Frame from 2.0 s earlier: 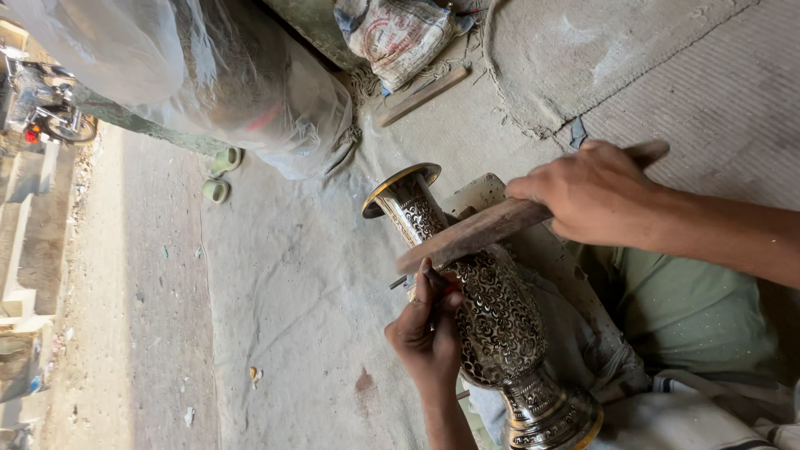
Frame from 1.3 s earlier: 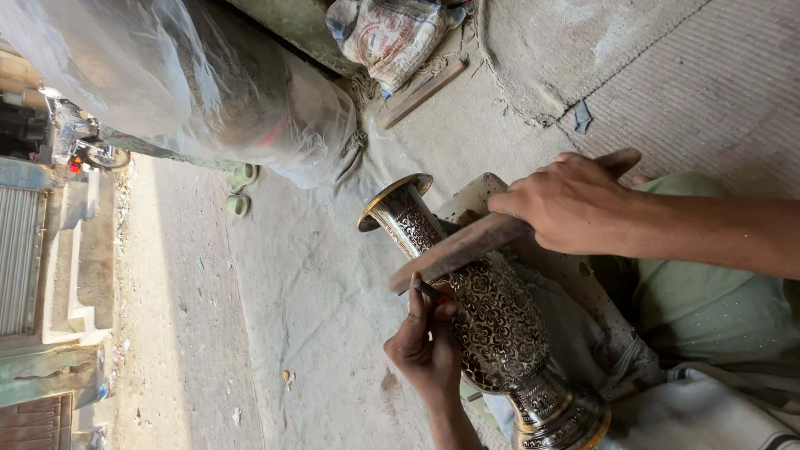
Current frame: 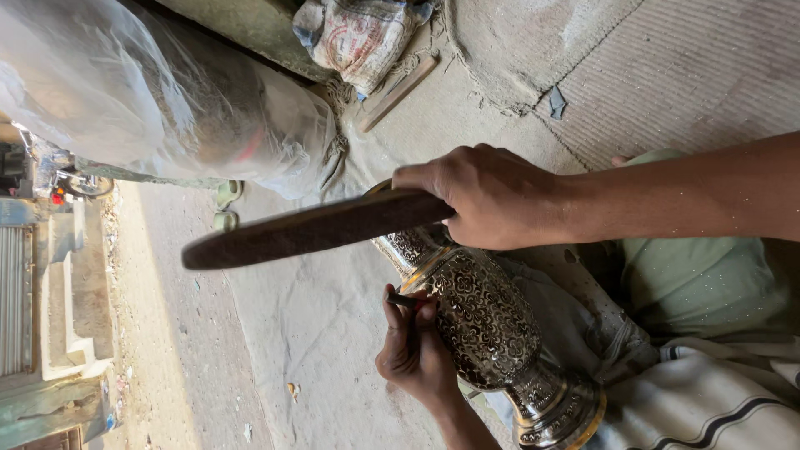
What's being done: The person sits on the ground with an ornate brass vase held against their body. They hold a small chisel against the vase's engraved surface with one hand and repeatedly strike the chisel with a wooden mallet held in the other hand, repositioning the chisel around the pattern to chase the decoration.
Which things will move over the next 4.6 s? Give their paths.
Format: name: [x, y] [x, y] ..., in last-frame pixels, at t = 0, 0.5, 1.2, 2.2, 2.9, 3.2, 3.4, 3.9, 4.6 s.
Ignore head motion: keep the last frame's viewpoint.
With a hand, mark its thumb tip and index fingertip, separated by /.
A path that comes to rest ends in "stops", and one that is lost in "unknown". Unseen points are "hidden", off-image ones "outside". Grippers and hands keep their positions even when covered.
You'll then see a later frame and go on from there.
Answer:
wooden mallet stick: [375, 215] [435, 230] [438, 230] [510, 241] [489, 219] [450, 200] [454, 216] [443, 209] [464, 240]
small chisel with red band: [406, 300] [411, 300] [413, 296] [442, 301] [420, 301] [417, 303] stops
left hand: [423, 307]/[390, 291] [424, 307]/[388, 290] [426, 301]/[412, 284] [447, 310]/[440, 278] [424, 313]/[408, 281] [423, 316]/[403, 289] [423, 318]/[399, 290] [420, 317]/[399, 288] [421, 316]/[409, 293]
right hand: [448, 208]/[402, 193] [437, 203]/[443, 224] [452, 204]/[453, 217] [562, 234]/[542, 229] [515, 212]/[485, 211] [494, 216]/[479, 203] [502, 219]/[461, 196] [493, 225]/[472, 199] [499, 216]/[469, 219]

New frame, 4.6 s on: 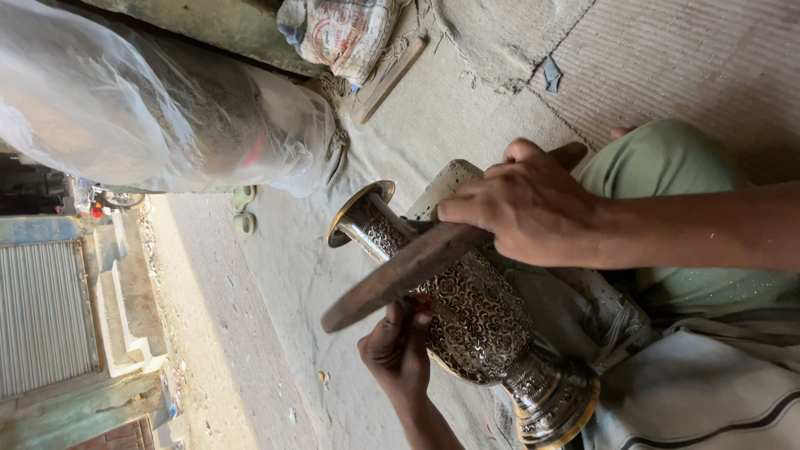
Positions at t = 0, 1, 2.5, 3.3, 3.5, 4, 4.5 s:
wooden mallet stick: [452, 238] [481, 231] [616, 194] [511, 230] [503, 233] [510, 213] [512, 180]
small chisel with red band: [415, 304] [410, 298] [460, 292] [449, 295] [443, 302] [444, 294] [448, 293]
left hand: [421, 312]/[407, 291] [424, 305]/[412, 292] [460, 301]/[451, 275] [466, 300]/[451, 285] [459, 307]/[444, 293] [458, 305]/[438, 272] [460, 307]/[441, 275]
right hand: [486, 210]/[456, 216] [526, 225]/[486, 207] [656, 218]/[645, 197] [548, 215]/[513, 199] [549, 217]/[511, 206] [536, 226]/[517, 211] [547, 223]/[514, 213]

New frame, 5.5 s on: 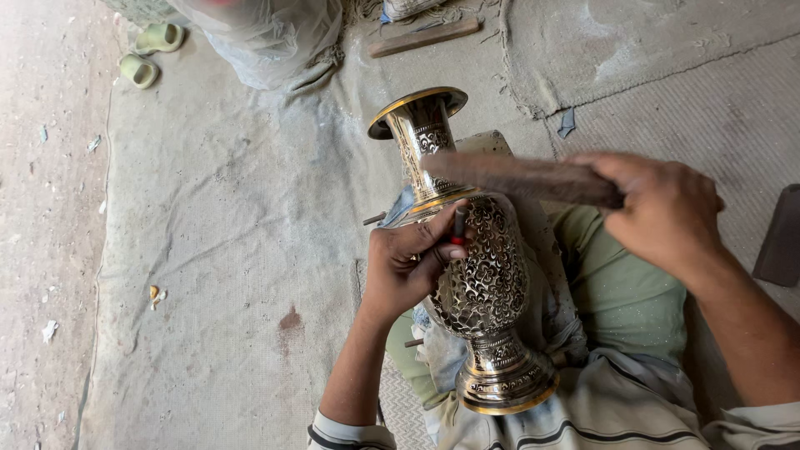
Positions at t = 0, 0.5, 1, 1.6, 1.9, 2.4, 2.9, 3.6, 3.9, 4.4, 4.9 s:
wooden mallet stick: [565, 184] [534, 203] [520, 141] [506, 170] [513, 109] [504, 179] [496, 178] [512, 150] [559, 117] [520, 101] [459, 108]
small chisel with red band: [459, 230] [460, 233] [443, 229] [435, 229] [438, 230] [440, 232] [443, 232] [453, 221] [465, 226] [441, 221] [441, 224]
left hand: [464, 251]/[463, 202] [458, 250]/[465, 206] [453, 245]/[439, 202] [445, 245]/[434, 208] [445, 247]/[435, 209] [447, 246]/[444, 214] [450, 246]/[448, 219] [460, 240]/[450, 198] [459, 247]/[463, 206] [446, 238]/[428, 198] [451, 235]/[428, 203]
right hand: [583, 204]/[572, 161] [578, 229]/[566, 192] [549, 166]/[545, 145] [547, 175]/[527, 150] [545, 171]/[533, 141] [538, 178]/[530, 162] [540, 181]/[523, 163] [556, 160]/[532, 132] [560, 183]/[553, 152] [543, 144]/[520, 111] [542, 143]/[493, 124]

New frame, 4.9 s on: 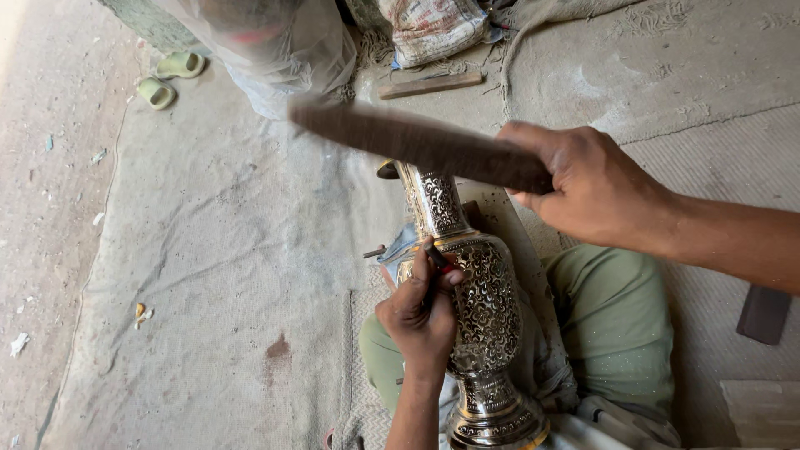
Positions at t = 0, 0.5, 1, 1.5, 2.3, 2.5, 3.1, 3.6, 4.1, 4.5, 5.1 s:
wooden mallet stick: [462, 155] [502, 200] [498, 197] [475, 182] [526, 189] [527, 210] [503, 164] [497, 156] [462, 131] [482, 157] [500, 167]
small chisel with red band: [440, 261] [444, 264] [441, 259] [443, 259] [435, 248] [435, 246] [443, 245] [432, 242] [430, 242] stops
left hand: [448, 272]/[428, 241] [449, 267]/[434, 243] [450, 270]/[435, 240] [452, 272]/[437, 240] [451, 262]/[423, 227] [453, 261]/[428, 228] [452, 261]/[437, 227] [450, 253]/[425, 225] [441, 255]/[426, 225] [441, 254]/[423, 226] [440, 252]/[419, 224]
right hand: [538, 192]/[494, 172] [532, 190]/[497, 168] [545, 188]/[493, 179] [526, 190]/[495, 164] [572, 200]/[539, 181] [560, 202]/[531, 193] [546, 183]/[519, 162] [541, 155]/[501, 144] [521, 155]/[489, 132] [522, 158]/[484, 141] [521, 165]/[479, 143]

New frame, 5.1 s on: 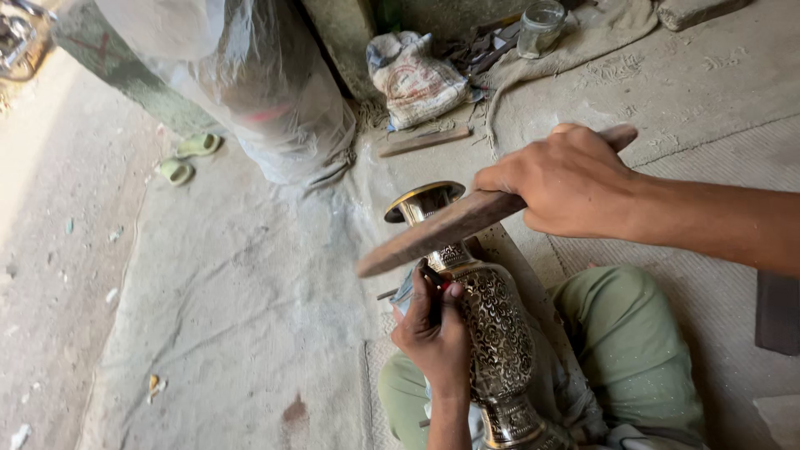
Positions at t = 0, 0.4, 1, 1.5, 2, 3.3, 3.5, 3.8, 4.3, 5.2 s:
wooden mallet stick: [495, 202] [468, 210] [509, 228] [439, 213] [443, 210] [452, 212] [458, 211] [466, 218] [494, 231] [514, 233]
small chisel with red band: [435, 278] [433, 280] [423, 291] [415, 295] [411, 295] [411, 298] [411, 297] [414, 299] [412, 299] [424, 281]
left hand: [450, 287]/[428, 262] [445, 288]/[419, 262] [435, 298]/[418, 271] [427, 303]/[406, 276] [427, 302]/[415, 279] [426, 307]/[419, 286] [425, 307]/[416, 284] [427, 307]/[418, 284] [426, 311]/[420, 291] [437, 298]/[419, 264]
right hand: [514, 199]/[473, 183] [518, 197]/[498, 203] [527, 244]/[499, 220] [489, 228]/[456, 200] [498, 231]/[472, 222] [504, 235]/[477, 212] [502, 225]/[486, 207] [510, 224]/[487, 220] [520, 223]/[496, 217] [545, 228]/[510, 218]

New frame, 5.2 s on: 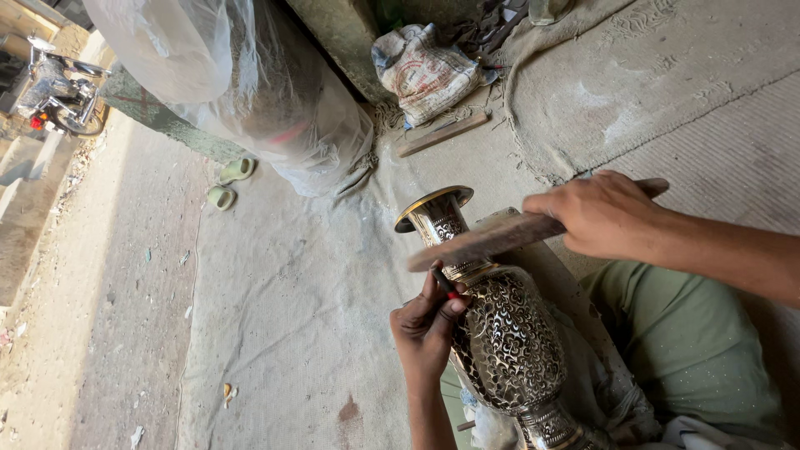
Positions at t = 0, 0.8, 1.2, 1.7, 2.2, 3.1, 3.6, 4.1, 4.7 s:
wooden mallet stick: [535, 226] [465, 146] [461, 202] [458, 196] [489, 218] [490, 220] [568, 270] [588, 264] [582, 284]
small chisel with red band: [446, 285] [437, 288] [433, 290] [429, 293] [428, 292] [444, 289] [476, 273] [484, 287] [479, 297]
left hand: [461, 302]/[440, 269] [456, 300]/[427, 271] [452, 301]/[447, 289] [447, 306]/[441, 293] [442, 307]/[427, 281] [456, 302]/[442, 271] [478, 294]/[486, 267] [485, 301]/[493, 283] [479, 305]/[485, 293]
right hand: [567, 217]/[529, 211] [508, 206]/[491, 186] [513, 209]/[475, 187] [519, 210]/[479, 199] [517, 213]/[478, 201] [526, 220]/[486, 206] [592, 298]/[589, 264] [614, 282]/[601, 244] [637, 298]/[609, 264]

